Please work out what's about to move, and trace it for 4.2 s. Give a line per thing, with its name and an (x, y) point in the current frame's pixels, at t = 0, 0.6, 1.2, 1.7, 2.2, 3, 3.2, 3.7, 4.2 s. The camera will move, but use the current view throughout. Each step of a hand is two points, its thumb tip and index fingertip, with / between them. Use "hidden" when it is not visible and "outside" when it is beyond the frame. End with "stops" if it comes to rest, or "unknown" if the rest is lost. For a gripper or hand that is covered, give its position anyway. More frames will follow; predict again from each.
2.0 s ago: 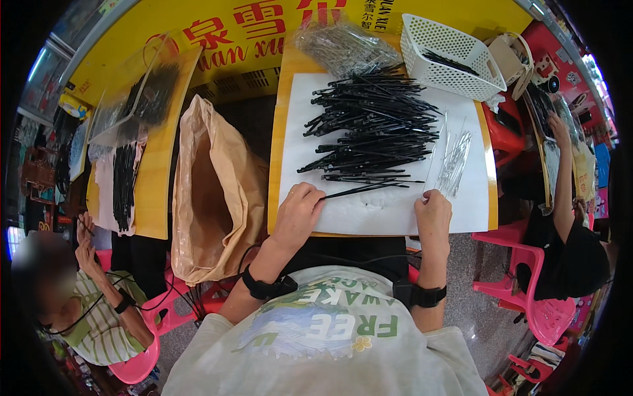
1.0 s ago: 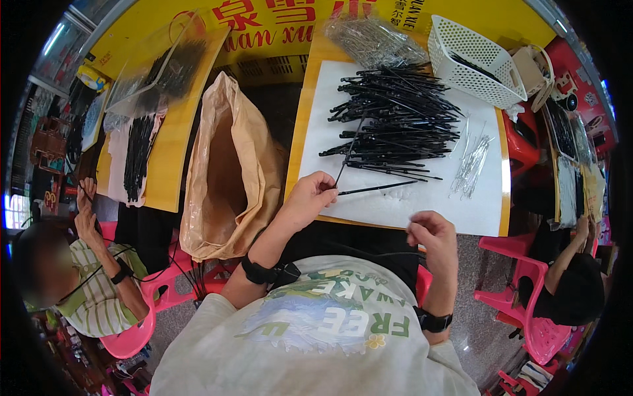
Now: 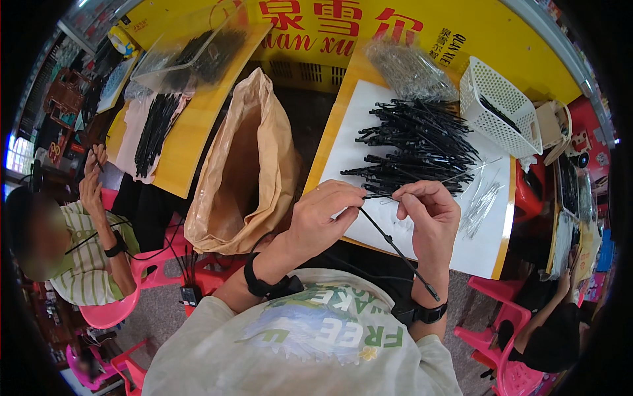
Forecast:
pair of black plastic sticks: (386, 223) (384, 231) (374, 207) (373, 204) (396, 236) (387, 242) (384, 241) stops
thin metal wires: (442, 178) (446, 177) (441, 169) (425, 162) (418, 167) (417, 172) (419, 181) (435, 193) (436, 178)
left hand: (350, 206)/(358, 199) (354, 209)/(361, 206) (358, 211)/(362, 202) (363, 209)/(363, 198) (357, 212)/(363, 205) (355, 220)/(363, 215) (354, 218)/(364, 214) (358, 220)/(366, 214) (365, 216)/(373, 214)
right hand: (404, 193)/(406, 190) (396, 196)/(396, 193) (395, 195)/(393, 192) (389, 193)/(389, 189) (388, 194)/(386, 191) (386, 208)/(384, 204) (388, 209)/(387, 206) (393, 211)/(393, 207) (395, 206)/(396, 204)

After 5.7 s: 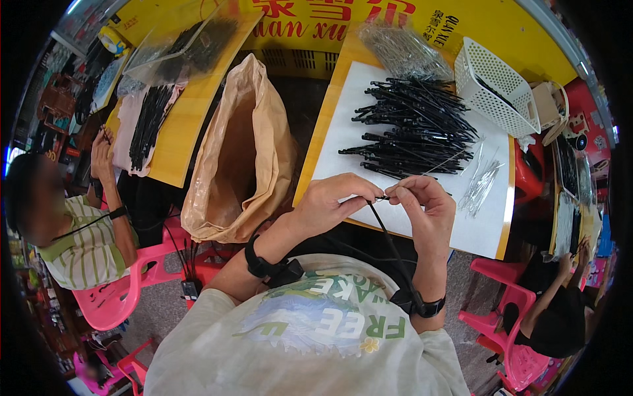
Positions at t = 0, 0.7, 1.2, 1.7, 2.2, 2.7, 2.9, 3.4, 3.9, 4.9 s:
pair of black plastic sticks: (387, 228) (382, 217) (386, 216) (390, 222) (388, 194) (413, 200) (404, 201) (395, 206) (403, 200) (409, 185)
thin metal wires: (437, 166) (429, 164) (416, 161) (417, 164) (434, 167) (432, 185) (428, 182) (404, 178) hidden hidden
left hand: (363, 200)/(370, 195) (364, 199)/(368, 194) (364, 198)/(367, 194) (366, 203)/(369, 198) (367, 196)/(371, 188) (373, 231)/(376, 226) (373, 229)/(379, 218) (364, 214)/(364, 208) (372, 216)/(373, 212) (377, 199)/(373, 199)
right hand: (398, 188)/(398, 187) (399, 187)/(396, 184) (393, 186)/(391, 184) (395, 187)/(392, 185) (400, 183)/(400, 180) (405, 207)/(402, 204) (397, 209)/(395, 206) (388, 220)/(386, 201) (391, 210)/(384, 209) (401, 200)/(397, 189)

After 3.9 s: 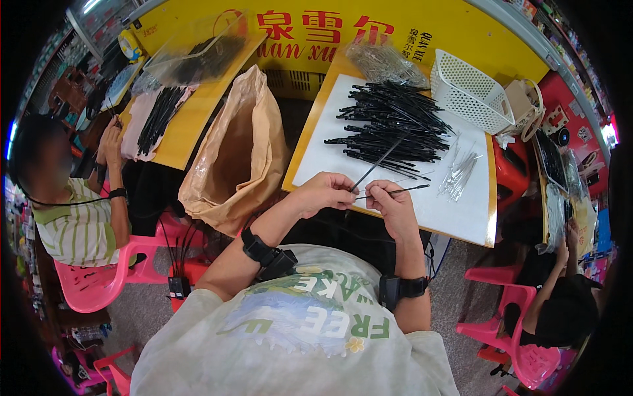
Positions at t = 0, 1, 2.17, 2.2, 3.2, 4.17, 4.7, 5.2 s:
pair of black plastic sticks: (384, 178) (388, 164) (386, 169) (386, 170) (472, 154) (468, 90) hidden hidden
left hand: (356, 195)/(357, 193) (360, 178)/(356, 180) (363, 183)/(353, 184) (364, 183)/(353, 184) (367, 169)/(365, 173) (367, 181)/(366, 181) (381, 87)/(387, 87) (359, 102)/(362, 95)
right hand: (373, 187)/(366, 187) (382, 177)/(378, 169) (380, 178)/(380, 170) (380, 179)/(380, 170) (468, 157)/(466, 151) (481, 92)/(481, 88) (471, 185)/(470, 181) (446, 152)/(448, 151)

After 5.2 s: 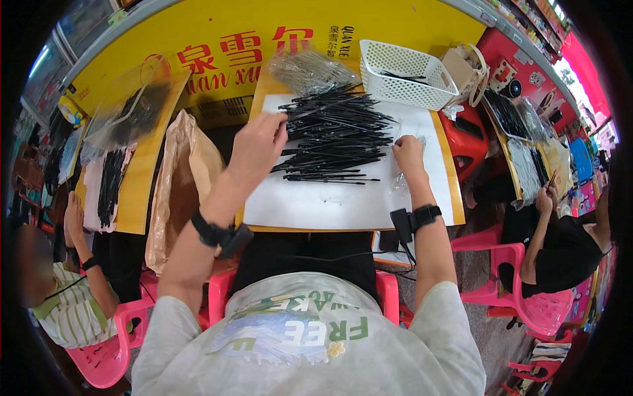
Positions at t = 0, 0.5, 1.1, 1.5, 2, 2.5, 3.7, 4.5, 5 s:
pair of black plastic sticks: (309, 111) (308, 196) (304, 198) (305, 196) (310, 190) (320, 198) (337, 248) (336, 244) (339, 243)
thin metal wires: hidden hidden (400, 150) (371, 163) (359, 175) (371, 167) (345, 165) (347, 165) (350, 160)
left hand: (282, 128)/(283, 120) (283, 208)/(281, 203) (285, 214)/(281, 210) (291, 210)/(288, 207) (295, 211)/(291, 205) (299, 216)/(297, 208) (305, 229)/(308, 225) (304, 229)/(305, 225) (305, 224)/(307, 220)
right hand: (391, 144)/(393, 141) (394, 142)/(398, 139) (398, 157)/(396, 158) (344, 179)/(340, 177) (342, 182)/(341, 179) (338, 185)/(336, 184) (330, 195)/(327, 196) (331, 193)/(329, 192) (333, 189)/(330, 189)

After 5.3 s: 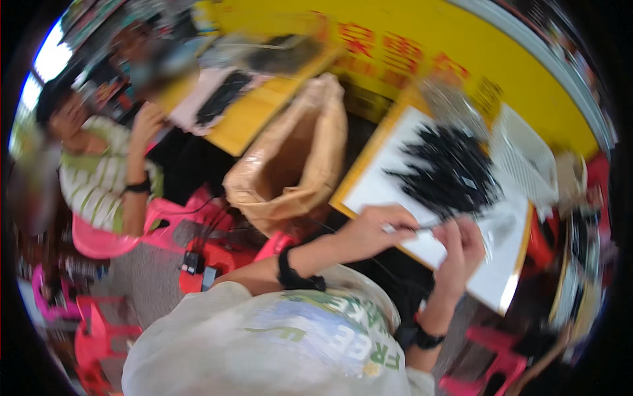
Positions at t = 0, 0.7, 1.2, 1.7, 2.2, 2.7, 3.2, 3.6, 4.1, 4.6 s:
pair of black plastic sticks: (420, 228) (451, 211) (452, 193) (458, 193) (460, 196) (453, 181) (453, 181) (452, 199) (534, 156) (523, 163)
left hand: (409, 236)/(413, 230) (400, 235)/(403, 230) (413, 215)/(415, 212) (426, 196)/(423, 197) (424, 197)/(418, 195) (423, 194)/(418, 195) (427, 192)/(420, 198) (428, 197)/(431, 216) (407, 199)/(405, 199) (405, 201)/(402, 201)
right hand: (449, 223)/(449, 220) (433, 221)/(431, 217) (435, 202)/(434, 200) (449, 197)/(443, 196) (447, 195)/(443, 190) (446, 188)/(442, 184) (441, 187)/(441, 181) (452, 198)/(450, 191) (542, 161)/(542, 160) (535, 163)/(533, 159)

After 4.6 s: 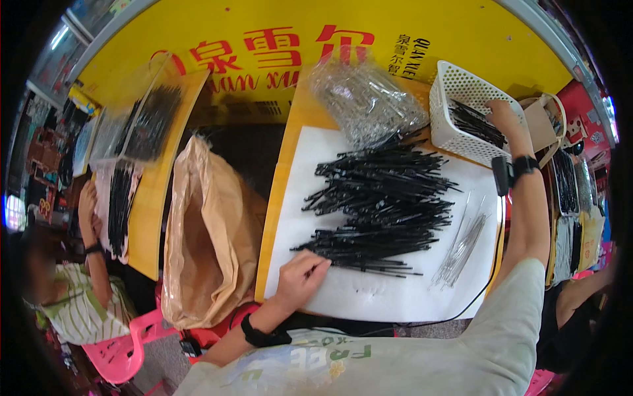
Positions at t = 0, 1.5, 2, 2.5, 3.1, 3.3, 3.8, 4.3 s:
pair of black plastic sticks: hidden (317, 221) (375, 255) (377, 269) (388, 297) (394, 290) (345, 284) (335, 272)
left hand: (325, 261)/(322, 261) (289, 246)/(293, 235) (343, 268)/(345, 257) (335, 265)/(342, 259) (347, 287)/(352, 284) (351, 285)/(353, 282) (309, 287)/(309, 277) (296, 281)/(298, 276)
right hand: (491, 112)/(488, 106) (455, 271)/(456, 265) (448, 269)/(450, 263) (462, 276)/(464, 271) (461, 261)/(463, 261) (461, 261)/(462, 266) (460, 264)/(462, 271) (452, 270)/(450, 271)

